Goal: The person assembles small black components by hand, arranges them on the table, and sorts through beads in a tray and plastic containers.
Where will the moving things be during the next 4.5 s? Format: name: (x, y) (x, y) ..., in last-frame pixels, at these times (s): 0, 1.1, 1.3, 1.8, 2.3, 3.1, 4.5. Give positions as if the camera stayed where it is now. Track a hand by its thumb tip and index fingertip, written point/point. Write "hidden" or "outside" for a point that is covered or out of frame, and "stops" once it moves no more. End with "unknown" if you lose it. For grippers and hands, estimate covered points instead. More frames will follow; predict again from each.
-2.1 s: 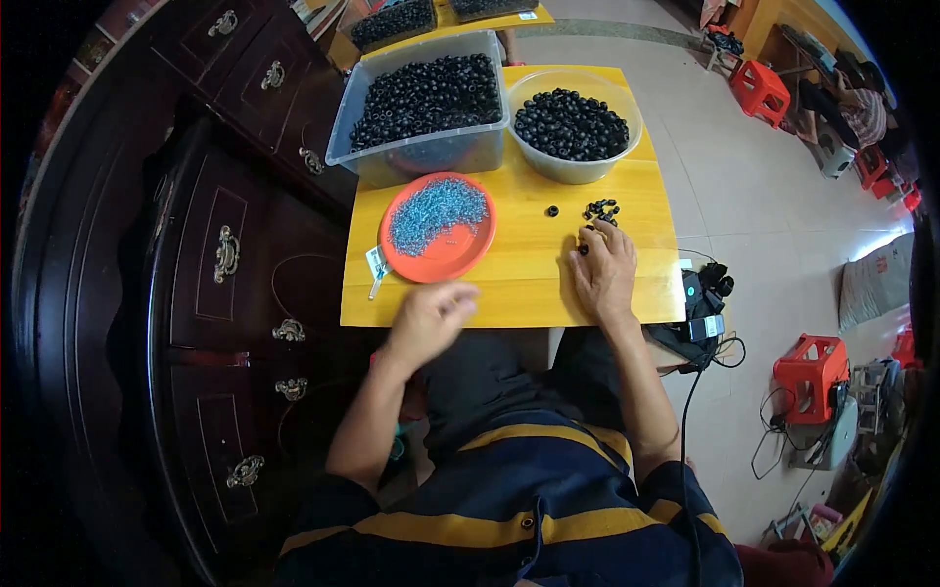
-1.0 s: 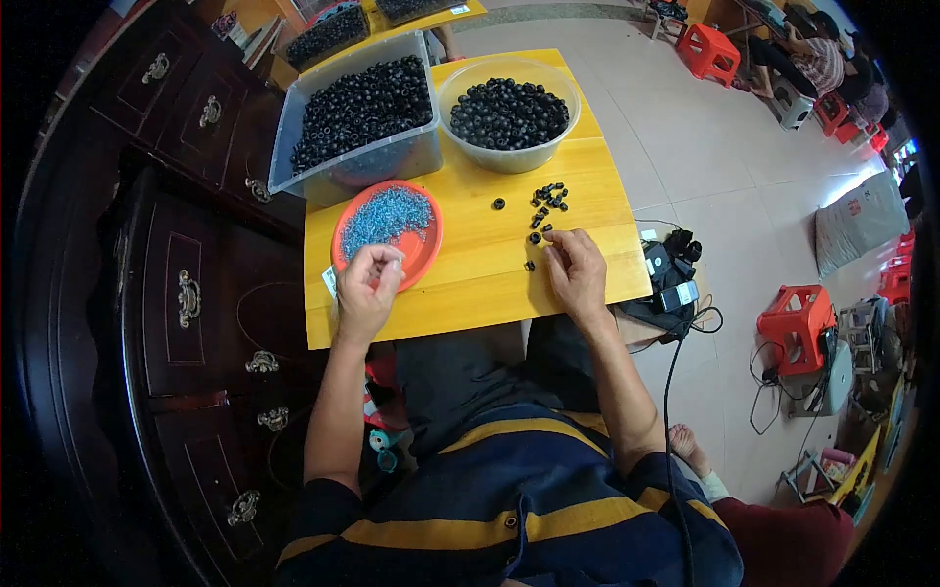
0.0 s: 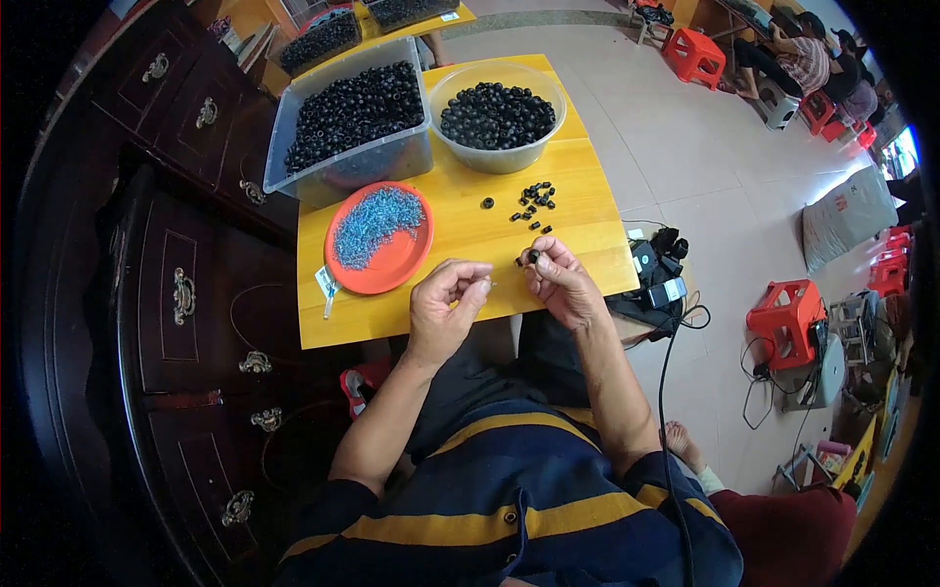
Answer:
round black plastic cap: (533, 255) (548, 277) (568, 258) (549, 255) (527, 263) (524, 271) (512, 315)
left hand: (484, 284)/(487, 274) (508, 284)/(509, 265) (510, 272)/(513, 251) (512, 271)/(510, 264) (514, 270)/(512, 262) (516, 280)/(511, 272) (516, 335)/(522, 304)
right hand: (541, 258)/(538, 248) (557, 279)/(543, 267) (577, 262)/(564, 248) (559, 256)/(548, 249) (537, 262)/(530, 259) (533, 270)/(527, 265) (521, 313)/(527, 297)

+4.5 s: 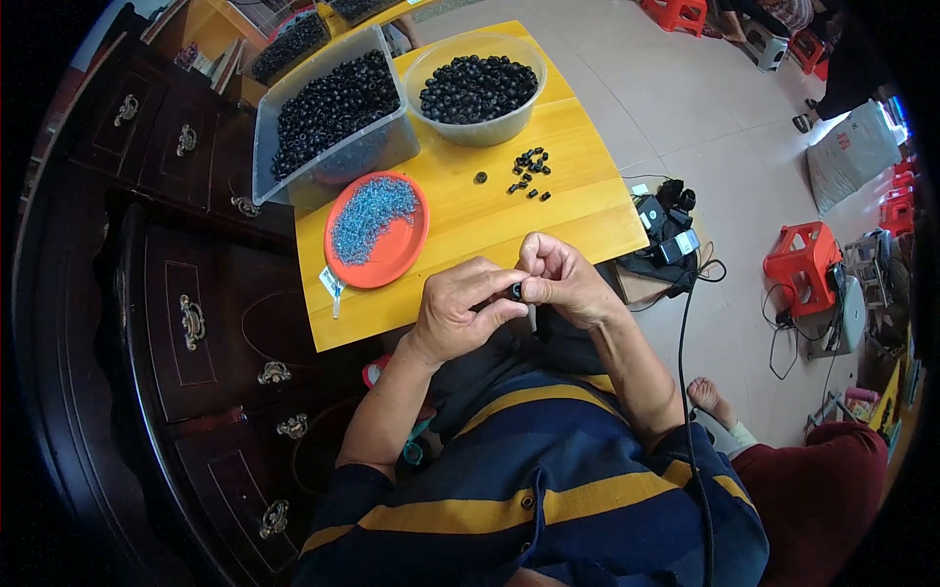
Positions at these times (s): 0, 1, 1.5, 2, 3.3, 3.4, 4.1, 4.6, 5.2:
round black plastic cap: (515, 291) (505, 288) (486, 256) hidden hidden hidden hidden hidden hidden
round black plastic cap: (480, 178) (480, 178) (480, 178) (480, 178) (494, 241) (492, 242) (492, 240) (501, 249) (507, 245)
left hand: (524, 310)/(525, 278) (513, 300)/(510, 274) (491, 291)/(480, 263) (460, 308)/(458, 300) (413, 228)/(414, 220) (412, 228)/(413, 220) (420, 232)/(414, 230) (485, 251)/(485, 242) (491, 264)/(496, 256)
right hand: (525, 287)/(531, 269) (511, 280)/(521, 274) (487, 244)/(497, 240) (499, 117)/(500, 103) (490, 248)/(496, 236) (490, 247)/(496, 236) (493, 246)/(492, 233) (512, 244)/(502, 243) (502, 257)/(498, 254)

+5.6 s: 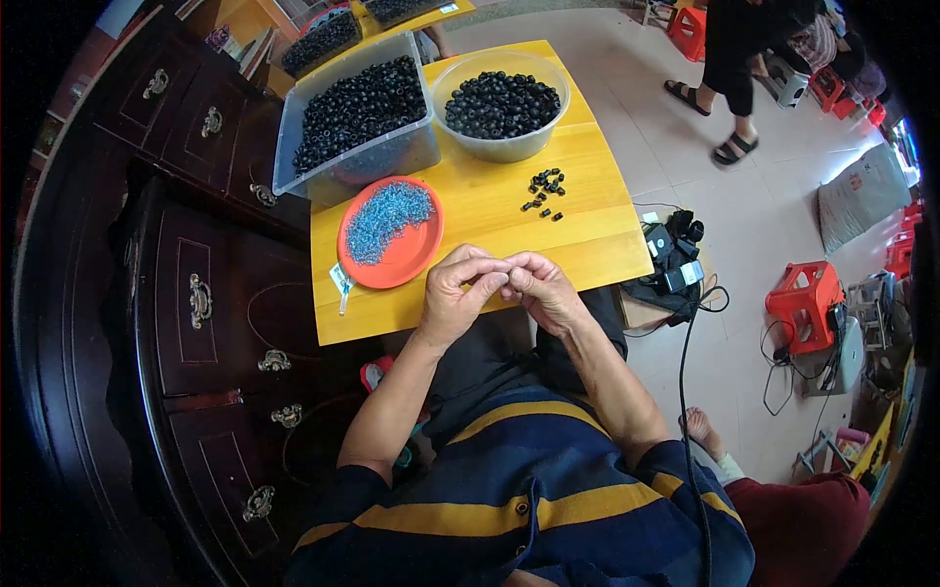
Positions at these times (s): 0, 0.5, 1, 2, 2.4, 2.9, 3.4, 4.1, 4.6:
round black plastic cap: (523, 259) (528, 257) (538, 247) (520, 249) (518, 251) (516, 259) (514, 275) (510, 267) (511, 263)
small black plastic insert: (524, 207) (524, 207) (521, 218) (513, 245) hidden hidden hidden hidden hidden
left hand: (502, 275)/(508, 264) (518, 262)/(519, 238) (530, 208)/(524, 195) (505, 248)/(509, 237) (506, 253)/(512, 242) (507, 266)/(513, 249) (511, 292)/(525, 267) (508, 280)/(516, 260) (509, 279)/(515, 258)
right hand: (516, 272)/(505, 266) (540, 255)/(531, 251) (546, 247)/(539, 240) (529, 250)/(522, 242) (526, 252)/(521, 242) (527, 256)/(521, 253) (524, 266)/(517, 255) (519, 258)/(520, 258) (521, 256)/(522, 262)

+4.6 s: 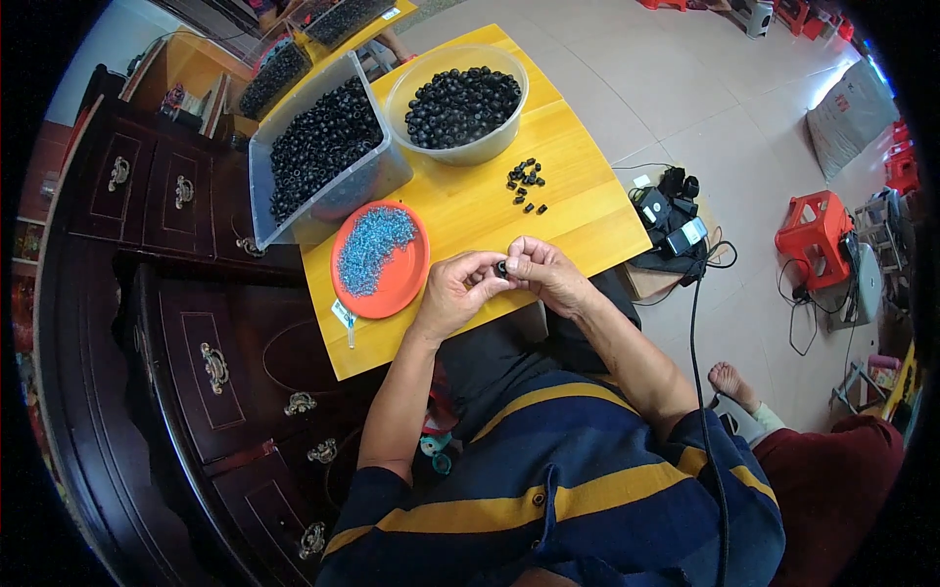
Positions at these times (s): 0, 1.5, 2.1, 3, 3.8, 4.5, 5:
round black plastic cap: (502, 269) (512, 271) (507, 260) (503, 259) (504, 274) (505, 289) (499, 279)
left hand: (504, 285)/(505, 262) (522, 283)/(514, 260) (508, 274)/(501, 251) (504, 269)/(495, 270) (524, 311)/(506, 295) (523, 303)/(505, 283) (514, 296)/(488, 277)
right hand: (510, 260)/(513, 265) (521, 256)/(524, 259) (514, 251)/(507, 247) (507, 251)/(502, 258) (508, 284)/(491, 267) (501, 271)/(480, 260) (500, 267)/(492, 259)

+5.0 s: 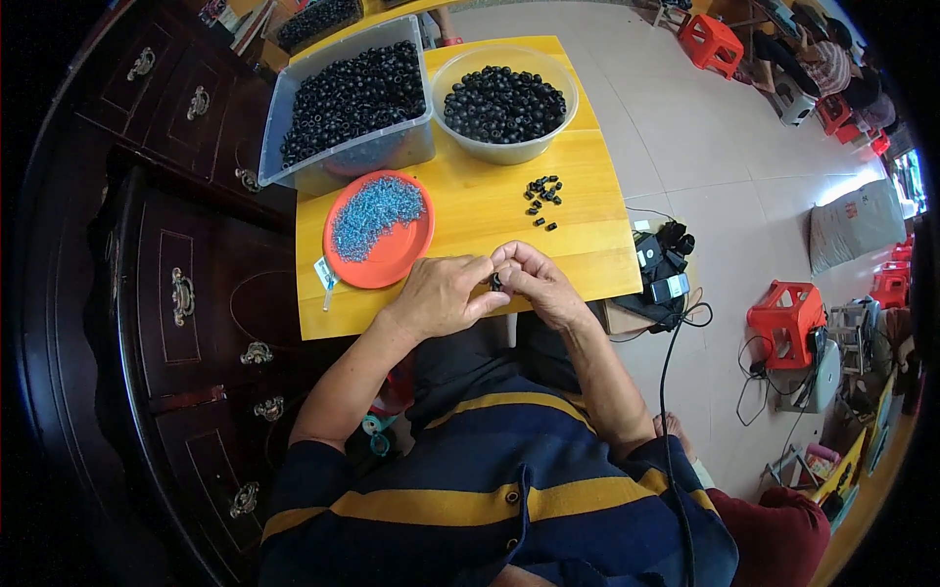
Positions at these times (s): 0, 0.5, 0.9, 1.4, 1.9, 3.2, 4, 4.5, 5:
round black plastic cap: (496, 282) (495, 272) (494, 269) (490, 267) (491, 263) (490, 286) stops
left hand: (507, 301)/(486, 276) (498, 288)/(485, 265) (489, 275)/(479, 272) (482, 269)/(468, 279) (480, 269)/(479, 258) (491, 301)/(499, 267) (495, 313)/(497, 277) (502, 311)/(505, 268) (499, 307)/(501, 273)

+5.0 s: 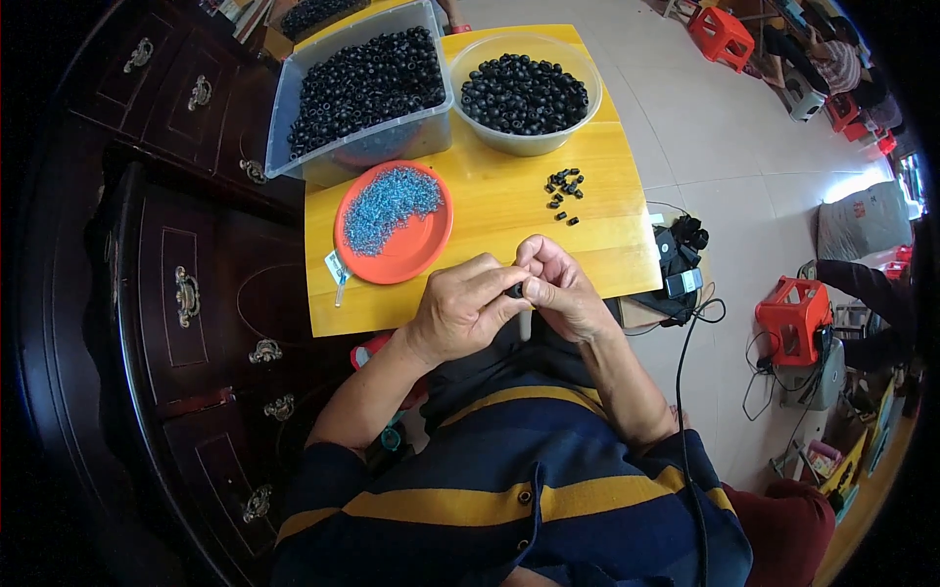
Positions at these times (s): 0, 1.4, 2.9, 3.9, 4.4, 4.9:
left hand: (525, 306)/(529, 272) (512, 298)/(517, 265) (510, 275)/(518, 265) (318, 99)/(294, 80) (336, 88)/(301, 80) (350, 58)/(314, 62)
right hand: (529, 285)/(523, 263) (511, 276)/(494, 286) (524, 267)/(518, 262) (532, 262)/(529, 258) (535, 270)/(532, 268) (534, 279)/(533, 274)

